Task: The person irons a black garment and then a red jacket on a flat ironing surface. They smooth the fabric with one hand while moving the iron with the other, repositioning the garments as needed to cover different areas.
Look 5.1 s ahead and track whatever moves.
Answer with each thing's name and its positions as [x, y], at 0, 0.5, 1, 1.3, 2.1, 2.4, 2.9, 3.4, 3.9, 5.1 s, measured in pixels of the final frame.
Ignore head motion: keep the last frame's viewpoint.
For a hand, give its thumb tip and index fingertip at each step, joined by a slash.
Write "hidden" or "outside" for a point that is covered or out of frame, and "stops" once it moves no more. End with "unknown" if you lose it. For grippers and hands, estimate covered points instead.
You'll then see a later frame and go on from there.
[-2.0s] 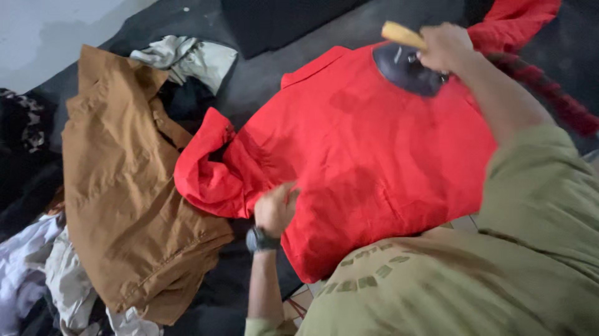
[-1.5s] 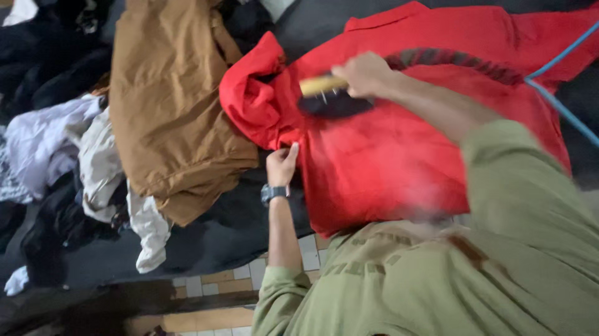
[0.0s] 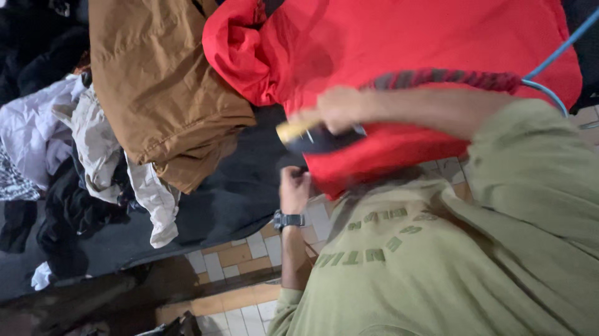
red jacket: [412, 61] [385, 77] [385, 77] [385, 77] [386, 53] [403, 49] [376, 66] [369, 80] [373, 77] [379, 74]
steam iron with wooden handle: [323, 135] [406, 42] [447, 96] [578, 9] outside stops
left hand: [303, 170]/[295, 169] [331, 144]/[321, 138] [328, 156]/[311, 131] [324, 156]/[305, 134] [352, 150]/[337, 139] [322, 129]/[321, 123] [319, 91]/[294, 97] [300, 103]/[289, 87] [302, 72]/[296, 76] [310, 48]/[283, 22]
right hand: [326, 127]/[293, 120] [397, 34]/[394, 7] [457, 101]/[449, 94] [576, 16]/[588, 0] outside outside outside outside outside [518, 38]/[503, 24]

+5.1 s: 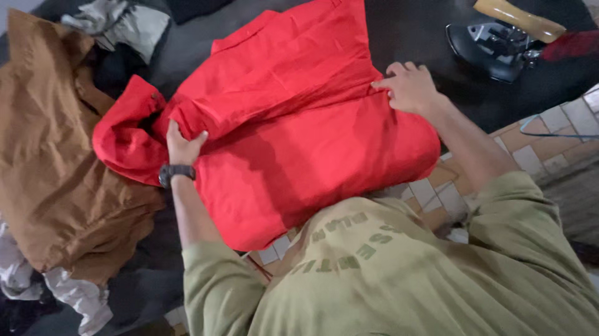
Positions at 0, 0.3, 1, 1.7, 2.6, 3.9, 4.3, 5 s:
red jacket: [295, 126] [288, 121] [290, 119] [287, 129] [290, 128] [289, 133] [277, 131] [280, 121]
steam iron with wooden handle: [496, 45] [496, 45] [496, 45] [496, 45] [340, 28] [319, 92] [284, 67] [265, 91]
left hand: [209, 127]/[180, 107] [213, 123]/[179, 100] [208, 140]/[191, 129] [204, 147]/[189, 129] [225, 122]/[205, 105] [216, 131]/[206, 115] [210, 134]/[196, 116] [320, 117]/[312, 112]
right hand: [391, 96]/[377, 85] [336, 76]/[335, 49] [351, 25]/[346, 14] [416, 1]/outside [348, 7]/outside [336, 83]/[338, 73] [295, 65]/[297, 47] [281, 89]/[288, 80]

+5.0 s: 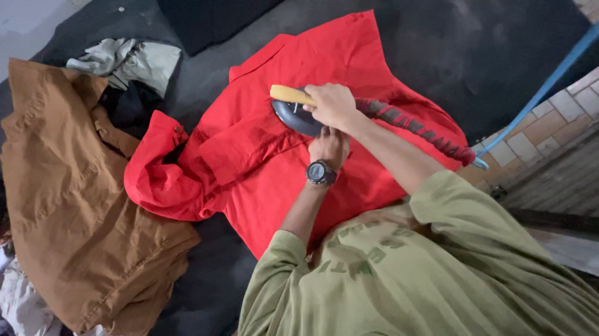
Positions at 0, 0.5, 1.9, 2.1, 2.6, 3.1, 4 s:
red jacket: [304, 140] [302, 141] [315, 142] [311, 139] [322, 152] [325, 159] [325, 159]
steam iron with wooden handle: [299, 112] [299, 108] [354, 89] [333, 99] [309, 132] [242, 150] [312, 152]
left hand: [346, 132]/[335, 128] [349, 125]/[340, 123] [225, 156]/[214, 156] [233, 155]/[224, 147] [238, 162]/[228, 148] [195, 171]/[162, 159] [256, 184]/[257, 178]
right hand: [305, 108]/[312, 99] [305, 102]/[312, 92] [360, 80]/[362, 68] [334, 88]/[338, 76] [316, 122]/[314, 111] [243, 142]/[245, 130] [324, 141]/[312, 133]

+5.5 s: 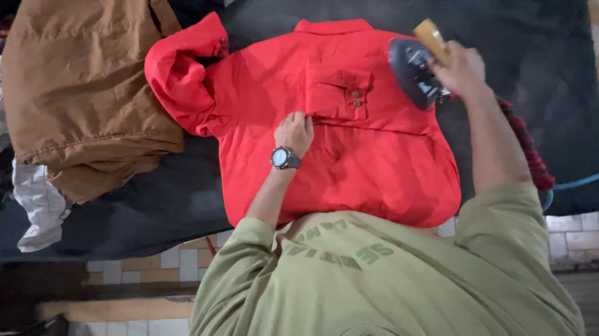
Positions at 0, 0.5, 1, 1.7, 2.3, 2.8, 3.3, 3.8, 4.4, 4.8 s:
red jacket: [337, 126] [334, 129] [334, 129] [341, 128] [356, 135] [347, 131] [351, 132] [351, 127] stops
steam iron with wooden handle: [418, 70] [319, 92] [399, 128] [513, 116] stops
left hand: [310, 117]/[302, 119] [299, 120]/[285, 120] [227, 97]/[204, 88] [119, 46]/[115, 46] [299, 121]/[304, 118] [252, 65]/[251, 62] [247, 62]/[244, 61] [255, 109]/[242, 104] [242, 149]/[254, 137] [285, 118]/[279, 101]
right hand: [427, 58]/[445, 49] [321, 85]/[325, 70] [413, 127]/[406, 112] [422, 142]/[440, 126] [439, 115]/[421, 114] [441, 100]/[446, 108] [417, 109]/[423, 102] [437, 98]/[441, 95] [417, 87]/[431, 58] [417, 88]/[421, 71]

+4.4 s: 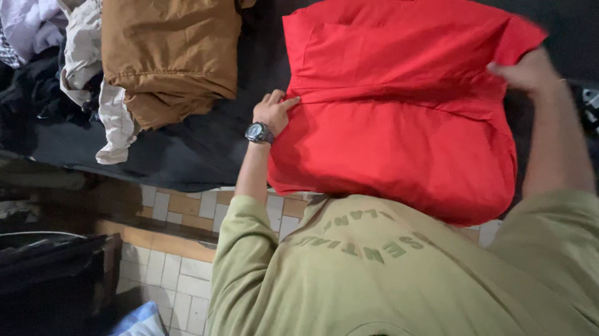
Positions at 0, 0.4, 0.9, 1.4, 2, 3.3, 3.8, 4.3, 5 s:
red jacket: [393, 103] [394, 101] [393, 97] [391, 101] [387, 95] [392, 106] [380, 119] [387, 106] [387, 104]
steam iron with wooden handle: [590, 107] [590, 107] [590, 107] [590, 107] [590, 107] [463, 65] [350, 87] [503, 74] [284, 26]
left hand: [285, 106]/[298, 96] [331, 81]/[328, 63] [384, 90]/[383, 44] [406, 105]/[414, 55] [446, 109]/[456, 68] [300, 18]/[291, 27] [296, 21]/[291, 29] [297, 21]/[292, 26] [301, 79]/[282, 73]
right hand: [485, 64]/[510, 32] [484, 63]/[493, 45] [481, 85]/[504, 51] [481, 105]/[514, 78] [556, 77]/[575, 69] [473, 55]/[497, 48] [358, 89]/[369, 80] [529, 67]/[562, 65] [293, 29]/[301, 12]

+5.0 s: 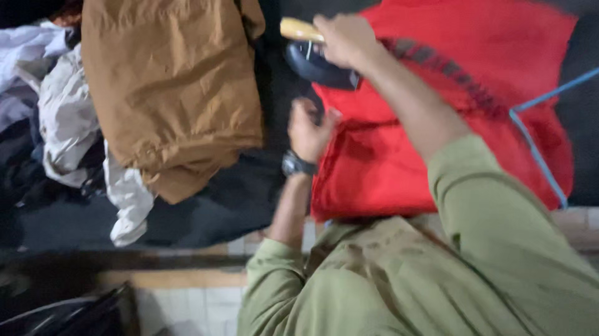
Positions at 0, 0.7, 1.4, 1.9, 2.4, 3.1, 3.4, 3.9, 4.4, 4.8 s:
red jacket: [445, 107] [445, 107] [445, 107] [445, 107] [452, 111] [427, 121] [424, 112] [419, 119] stops
steam iron with wooden handle: [321, 58] [380, 111] [517, 95] outside outside outside outside outside outside [461, 76]
left hand: [336, 108]/[312, 104] [309, 145]/[281, 137] [301, 147]/[281, 137] [381, 131]/[379, 84] [422, 121]/[454, 64] [407, 62]/[396, 44] [437, 49]/[423, 53] [432, 61]/[433, 46] [290, 128]/[274, 114] [292, 128]/[276, 115]
right hand: [314, 50]/[320, 29] [379, 93]/[371, 86] [506, 86]/[504, 73] [542, 92]/[557, 95] [549, 87]/[557, 92] [435, 119]/[439, 116] [432, 120]/[434, 121] [500, 115]/[505, 112] [597, 79]/outside [444, 63]/[457, 40]

